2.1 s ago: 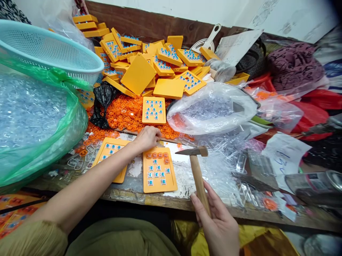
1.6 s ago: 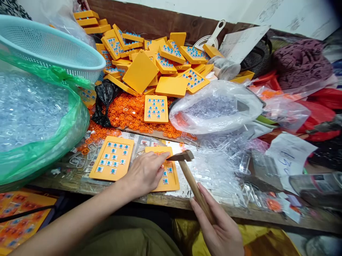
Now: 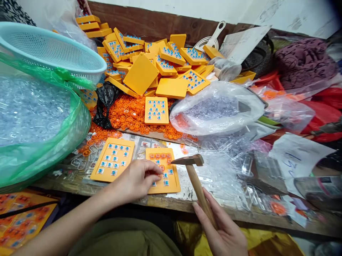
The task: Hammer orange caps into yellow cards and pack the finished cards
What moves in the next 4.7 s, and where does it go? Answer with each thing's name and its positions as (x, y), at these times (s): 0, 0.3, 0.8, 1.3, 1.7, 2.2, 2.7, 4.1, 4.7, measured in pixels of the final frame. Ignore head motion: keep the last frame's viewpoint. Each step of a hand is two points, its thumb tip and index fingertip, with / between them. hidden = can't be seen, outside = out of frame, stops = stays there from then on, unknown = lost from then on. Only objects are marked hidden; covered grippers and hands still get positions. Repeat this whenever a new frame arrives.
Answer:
wooden-handled hammer: (197, 185) (193, 192) (181, 194) (184, 193) (196, 190) (194, 193) (182, 193) (194, 195) (198, 194)
left hand: (157, 174)/(163, 176) (161, 175)/(166, 173) (157, 177)/(162, 160) (157, 178)/(162, 158) (145, 134)/(148, 133) (151, 157)/(156, 154) (154, 175)/(158, 175) (167, 178)/(170, 178) (168, 175)/(168, 168)
right hand: (196, 206)/(200, 190) (198, 216)/(200, 198) (197, 221)/(194, 203) (197, 223)/(194, 202) (199, 216)/(201, 197) (198, 219)/(201, 199) (194, 221)/(191, 202) (202, 220)/(201, 201) (203, 219)/(205, 199)

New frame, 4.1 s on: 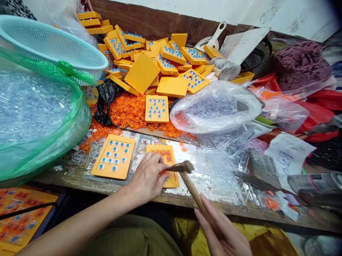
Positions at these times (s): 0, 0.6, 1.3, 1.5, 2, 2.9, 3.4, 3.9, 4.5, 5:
wooden-handled hammer: (193, 190) (197, 189) (192, 191) (190, 189) (193, 190) (204, 178) (179, 195) (175, 197) (173, 197) (186, 179)
left hand: (166, 175)/(170, 174) (168, 171)/(168, 165) (163, 171)/(171, 153) (164, 172)/(173, 153) (163, 169)/(168, 146) (164, 143)/(168, 142) (151, 178)/(158, 175) (153, 179)/(155, 177) (152, 179)/(154, 177) (149, 157)/(143, 148)
right hand: (200, 214)/(199, 195) (201, 213)/(203, 194) (198, 216)/(200, 199) (198, 215)/(198, 197) (199, 215)/(198, 195) (199, 198)/(205, 184) (193, 222)/(190, 203) (190, 224)/(185, 203) (190, 227)/(185, 207) (179, 175)/(183, 163)

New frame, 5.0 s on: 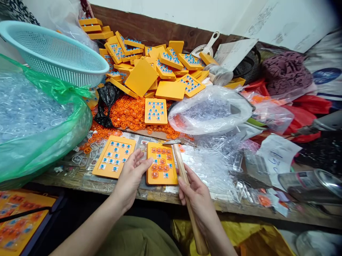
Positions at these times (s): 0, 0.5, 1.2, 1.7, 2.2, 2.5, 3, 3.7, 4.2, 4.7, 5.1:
wooden-handled hammer: (184, 178) (174, 187) stops
yellow card with orange caps: (161, 164) (149, 182) (160, 185) (162, 186) (161, 174) (162, 174) (160, 167) stops
left hand: (149, 157)/(143, 149) (143, 168)/(141, 162) (148, 172)/(149, 162) (156, 172)/(155, 164) (157, 160)/(157, 156) (156, 161)/(156, 154) (170, 186)/(152, 154) (167, 184)/(145, 152) (166, 182)/(145, 156) (165, 181)/(144, 153) (167, 181)/(148, 153)
right hand: (177, 174)/(181, 163) (171, 172)/(169, 160) (182, 169)/(181, 169) (166, 174)/(176, 163) (184, 147)/(184, 144) (191, 142)/(184, 140) (171, 183)/(168, 186) (167, 187)/(169, 187) (165, 184)/(180, 177) (187, 112)/(188, 109) (201, 113)/(196, 108)

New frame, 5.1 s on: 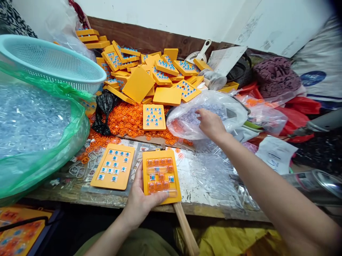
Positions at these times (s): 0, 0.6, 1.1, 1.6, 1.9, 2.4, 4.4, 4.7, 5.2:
wooden-handled hammer: (175, 196) (175, 196) (175, 196) (175, 196) (175, 196) (175, 196) (175, 196) (175, 196) (179, 172)
yellow card with orange caps: (161, 177) (162, 178) (160, 177) (160, 178) (159, 177) (153, 183) (150, 181) (102, 159) (151, 171)
yellow card with blue studs: (113, 166) (113, 166) (113, 166) (113, 166) (113, 166) (113, 166) (113, 166) (113, 166) (141, 171)
left hand: (168, 191)/(148, 160) (169, 192)/(151, 161) (167, 193)/(149, 160) (164, 195)/(145, 163) (163, 194)/(143, 161) (163, 193)/(149, 162) (132, 178)/(128, 158) (84, 152)/(84, 138) (135, 160)/(134, 151)
right hand: (199, 118)/(194, 113) (172, 184)/(171, 179) (166, 191)/(171, 158) (164, 196)/(164, 166) (163, 188)/(161, 155) unknown

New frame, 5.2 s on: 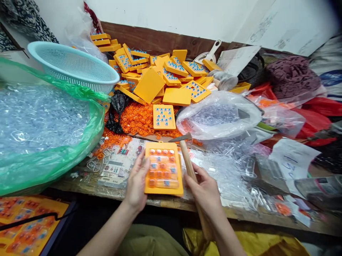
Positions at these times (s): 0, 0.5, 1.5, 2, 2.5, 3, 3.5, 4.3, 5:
wooden-handled hammer: (190, 171) (190, 170) (201, 173) (193, 172) (204, 169) (215, 174) (199, 178) (192, 171) (190, 174)
yellow card with orange caps: (163, 169) (130, 168) stops
yellow card with blue studs: (155, 169) (175, 174) stops
yellow card with blue studs: (164, 117) (164, 117) (166, 119) (166, 134) stops
left hand: (149, 157)/(146, 149) (120, 159)/(119, 153) (160, 140)/(162, 141) (165, 161)/(166, 160) (171, 154)/(171, 152) (182, 149)/(187, 148) (171, 159)/(175, 160) (170, 159)/(172, 159) (169, 161)/(172, 161)
right hand: (184, 172)/(186, 161) (185, 179)/(188, 172) (197, 186)/(200, 180) (194, 186)/(193, 169) (201, 181)/(204, 166) (210, 187)/(215, 172) (198, 189)/(196, 174) (197, 186)/(194, 169) (196, 188)/(189, 171)

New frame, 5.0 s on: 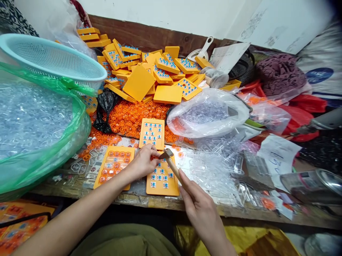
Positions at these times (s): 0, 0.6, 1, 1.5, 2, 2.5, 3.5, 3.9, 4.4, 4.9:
wooden-handled hammer: (177, 174) (192, 178) (193, 178) (196, 176) (193, 178) (190, 179) (187, 181) (189, 176) (184, 175) (194, 177)
left hand: (159, 161)/(162, 160) (142, 144)/(146, 144) (167, 157)/(170, 161) (169, 160)/(172, 148) (168, 159)/(175, 154) (166, 160)/(168, 161) (164, 164)/(172, 147) (165, 161)/(168, 138) (165, 162)/(167, 140) (137, 146)/(138, 146)
right hand: (184, 188)/(178, 170) (192, 191)/(192, 176) (192, 191)/(193, 175) (194, 190)/(196, 175) (190, 190)/(192, 176) (188, 190)/(189, 176) (187, 194)/(187, 178) (189, 190)/(190, 173) (186, 189)/(184, 171) (190, 188)/(196, 173)

